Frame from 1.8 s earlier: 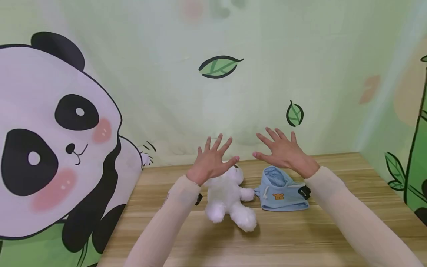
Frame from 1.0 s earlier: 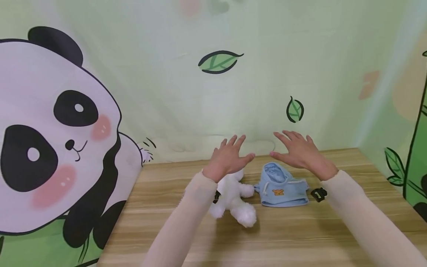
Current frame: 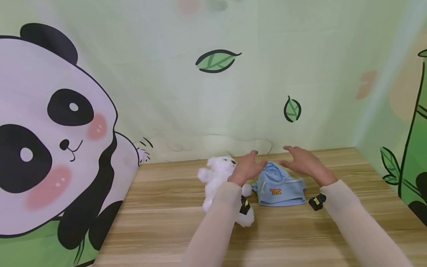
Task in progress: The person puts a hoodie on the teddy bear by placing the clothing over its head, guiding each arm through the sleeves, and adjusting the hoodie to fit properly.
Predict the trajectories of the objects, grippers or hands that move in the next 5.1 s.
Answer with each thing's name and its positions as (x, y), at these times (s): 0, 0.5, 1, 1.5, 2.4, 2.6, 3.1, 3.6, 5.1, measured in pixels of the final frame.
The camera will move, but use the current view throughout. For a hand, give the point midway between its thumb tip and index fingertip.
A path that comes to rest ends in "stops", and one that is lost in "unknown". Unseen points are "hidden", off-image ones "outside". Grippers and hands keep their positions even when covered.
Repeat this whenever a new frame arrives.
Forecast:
small light blue hoodie: (279, 186) (279, 186) (279, 186) (279, 186) (279, 185) (281, 181) (280, 169) (275, 160) (232, 168)
left hand: (256, 154) (254, 163) (257, 176) (257, 178) (258, 173) (259, 170) (259, 159) (255, 150) (215, 157)
right hand: (274, 153) (276, 163) (278, 170) (278, 175) (280, 171) (281, 167) (281, 157) (277, 148) (241, 156)

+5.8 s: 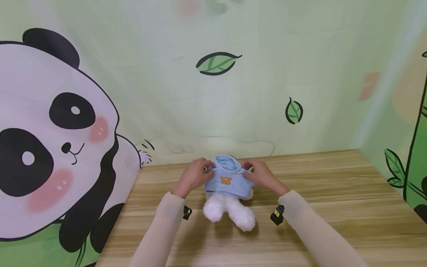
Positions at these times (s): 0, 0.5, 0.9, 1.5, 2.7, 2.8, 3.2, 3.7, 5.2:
white plush teddy bear: (227, 202) (227, 202) (224, 202) (238, 202) (250, 203) stops
small light blue hoodie: (228, 177) (226, 178) (224, 177) (236, 177) (249, 180) (250, 180) (250, 180) (247, 180) (245, 172)
left hand: (212, 167) (208, 167) (205, 169) (214, 173) (231, 177) (236, 183) (236, 187) (234, 187) (234, 166)
right hand: (238, 168) (238, 175) (236, 178) (249, 175) (261, 173) (260, 173) (262, 167) (249, 186) (245, 162)

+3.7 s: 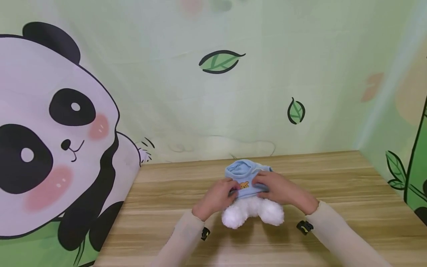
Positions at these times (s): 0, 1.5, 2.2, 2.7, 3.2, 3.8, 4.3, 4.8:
white plush teddy bear: (253, 206) (253, 206) (253, 206) (253, 206) (253, 206) (253, 206) (253, 206) (265, 192)
small light blue hoodie: (248, 179) (246, 172) (248, 154) (252, 149) (252, 149) (254, 144) (254, 152) (257, 158)
left hand: (235, 187) (235, 166) (236, 147) (239, 142) (241, 141) (249, 145) (251, 160) (250, 163)
right hand: (249, 186) (246, 161) (247, 142) (252, 138) (252, 138) (257, 140) (256, 152) (258, 162)

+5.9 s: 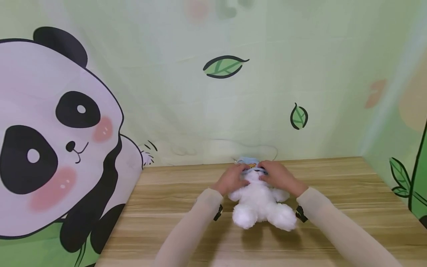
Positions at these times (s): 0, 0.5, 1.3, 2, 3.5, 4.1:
left hand: (245, 171) (243, 177) (236, 175) (237, 176) (243, 179) (237, 178)
right hand: (253, 169) (254, 176) (259, 173) (258, 174) (256, 179) (258, 176)

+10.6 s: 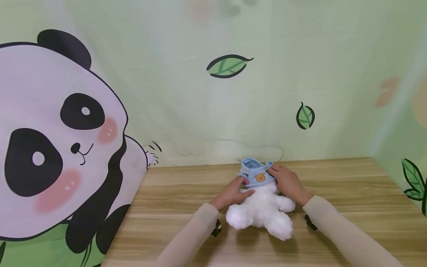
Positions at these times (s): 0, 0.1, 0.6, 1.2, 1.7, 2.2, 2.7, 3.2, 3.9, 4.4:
left hand: (245, 184) (245, 184) (245, 184) (247, 187) (246, 188) (245, 188) (245, 187) (248, 194) stops
right hand: (265, 172) (266, 174) (266, 181) (271, 185) (266, 184) (264, 185) (263, 182) (262, 191) (265, 193) (263, 189)

